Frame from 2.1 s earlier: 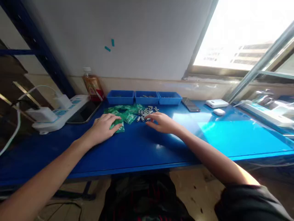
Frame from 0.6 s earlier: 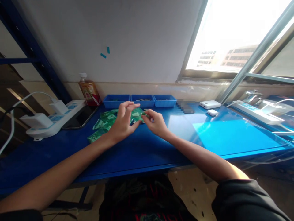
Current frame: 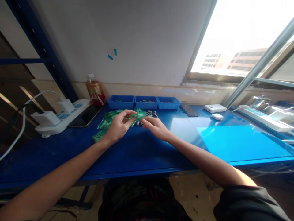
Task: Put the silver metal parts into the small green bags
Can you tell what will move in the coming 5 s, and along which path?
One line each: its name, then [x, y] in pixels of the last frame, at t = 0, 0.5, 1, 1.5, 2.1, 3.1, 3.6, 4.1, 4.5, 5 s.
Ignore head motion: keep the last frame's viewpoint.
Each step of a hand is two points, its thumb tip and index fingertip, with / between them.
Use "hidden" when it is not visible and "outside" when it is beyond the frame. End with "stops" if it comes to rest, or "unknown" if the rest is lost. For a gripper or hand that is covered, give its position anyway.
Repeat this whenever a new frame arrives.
small green bag: [137, 116] [139, 120] [144, 122] [137, 112] [118, 99] stops
silver metal part: hidden hidden hidden hidden hidden [144, 118] [144, 100] hidden hidden hidden
left hand: [137, 119]/[137, 114] [134, 115]/[137, 124] [142, 125]/[143, 125] [136, 114]/[136, 116] [133, 115]/[134, 111] [144, 119]/[144, 121] [138, 124]/[134, 122] [137, 122]/[135, 123] [139, 115]/[139, 118] [142, 119]/[142, 114]
right hand: [142, 120]/[141, 127] [148, 122]/[139, 114] [146, 118]/[146, 126] [144, 125]/[136, 115] [142, 128]/[141, 123] [145, 121]/[144, 118] [151, 98]/[154, 97] [144, 121]/[142, 116] [144, 121]/[143, 118] [145, 117]/[143, 117]

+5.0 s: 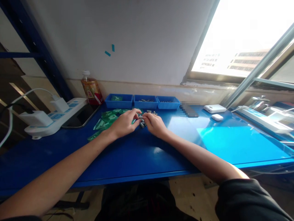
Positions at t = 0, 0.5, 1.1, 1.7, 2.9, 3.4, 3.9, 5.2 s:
silver metal part: [141, 117] [142, 117] [143, 116] [143, 116] [148, 103] hidden hidden hidden
silver metal part: hidden hidden hidden hidden hidden [141, 118] [144, 117] [148, 109]
left hand: [141, 120]/[141, 114] [140, 117]/[139, 122] [141, 118]/[141, 118] [142, 118]/[141, 117] [143, 124]/[144, 119] [139, 118]/[140, 120] [144, 122]/[145, 117] [143, 123]/[143, 111]
right hand: [144, 118]/[142, 118] [143, 120]/[143, 116] [143, 119]/[143, 115] [145, 117]/[144, 119] [150, 106]/[150, 105] [144, 124]/[144, 118] [146, 118]/[146, 123] [148, 108]/[150, 109]

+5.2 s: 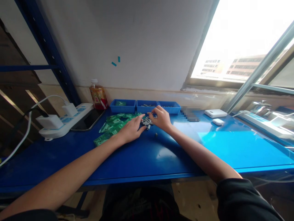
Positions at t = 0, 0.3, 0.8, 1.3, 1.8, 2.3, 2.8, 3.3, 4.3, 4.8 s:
silver metal part: [149, 114] [151, 104] hidden hidden hidden hidden hidden hidden hidden hidden
silver metal part: hidden hidden [146, 123] [145, 120] [146, 121] [144, 122] [146, 122] [148, 117] hidden hidden
left hand: [145, 127]/[145, 115] [144, 131]/[145, 130] [143, 123]/[145, 122] [144, 122]/[146, 118] [145, 125]/[145, 124] [143, 120]/[143, 125] [145, 124]/[145, 122] [145, 126]/[147, 122] [143, 126]/[140, 125] [140, 123]/[143, 123]
right hand: [150, 112]/[151, 113] [154, 109]/[154, 108] [146, 125]/[147, 123] [146, 125]/[145, 125] [147, 121]/[148, 126] [145, 125]/[143, 124] [146, 122]/[147, 123] [150, 116]/[149, 116] [144, 129]/[143, 125] [143, 128]/[142, 128]

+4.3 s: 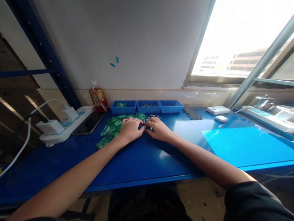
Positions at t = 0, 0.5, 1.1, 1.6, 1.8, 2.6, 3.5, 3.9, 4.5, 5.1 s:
silver metal part: hidden hidden hidden [143, 125] [144, 124] [146, 123] [149, 109] hidden hidden hidden
left hand: [145, 127]/[142, 126] [142, 125]/[145, 124] [144, 129]/[143, 127] [141, 124]/[141, 125] [143, 125]/[143, 124] [146, 122]/[144, 122] [145, 124]/[144, 122] [144, 127]/[144, 120] [143, 123]/[142, 123] [145, 123]/[145, 121]
right hand: [146, 130]/[145, 126] [145, 129]/[145, 129] [147, 129]/[143, 128] [146, 128]/[146, 128] [147, 128]/[146, 128] [146, 126]/[146, 124] [150, 111]/[151, 109] [157, 118]/[156, 119] [147, 125]/[145, 122] [147, 121]/[147, 123]

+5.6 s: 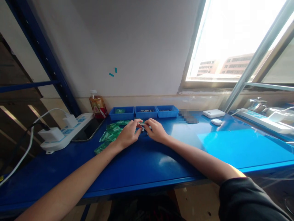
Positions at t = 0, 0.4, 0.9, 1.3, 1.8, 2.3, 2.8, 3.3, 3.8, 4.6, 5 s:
left hand: [141, 128]/[142, 122] [141, 126]/[141, 126] [142, 127]/[143, 126] [142, 126]/[143, 130] [142, 134]/[144, 135] [142, 127]/[141, 127] [145, 129]/[144, 128] [145, 128]/[145, 130] [142, 127]/[143, 133] [146, 136]/[146, 136] [144, 130]/[144, 130]
right hand: [145, 125]/[145, 126] [143, 128]/[143, 125] [144, 127]/[144, 126] [144, 126]/[144, 127] [152, 113]/[154, 106] [147, 131]/[143, 128] [146, 128]/[146, 129] [146, 128]/[146, 130] [146, 131]/[145, 128] [150, 131]/[149, 129] [148, 134]/[147, 132]

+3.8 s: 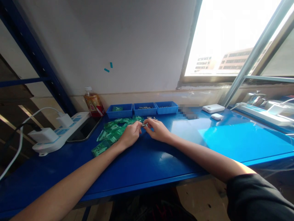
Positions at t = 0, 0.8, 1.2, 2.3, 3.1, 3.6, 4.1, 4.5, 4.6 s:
silver metal part: hidden hidden hidden hidden hidden hidden [147, 120] [149, 124] [148, 126]
left hand: [142, 124]/[143, 130] [145, 133]/[146, 133] [144, 128]/[144, 127] [144, 127]/[145, 128] [149, 133]/[150, 132] unknown
right hand: [145, 128]/[145, 125] [150, 128]/[149, 126] [147, 132]/[146, 129] [146, 129]/[146, 127] [148, 105]/[150, 101] [148, 119]/[146, 122] [148, 119]/[148, 121] [152, 126]/[152, 123] [150, 128]/[150, 124]

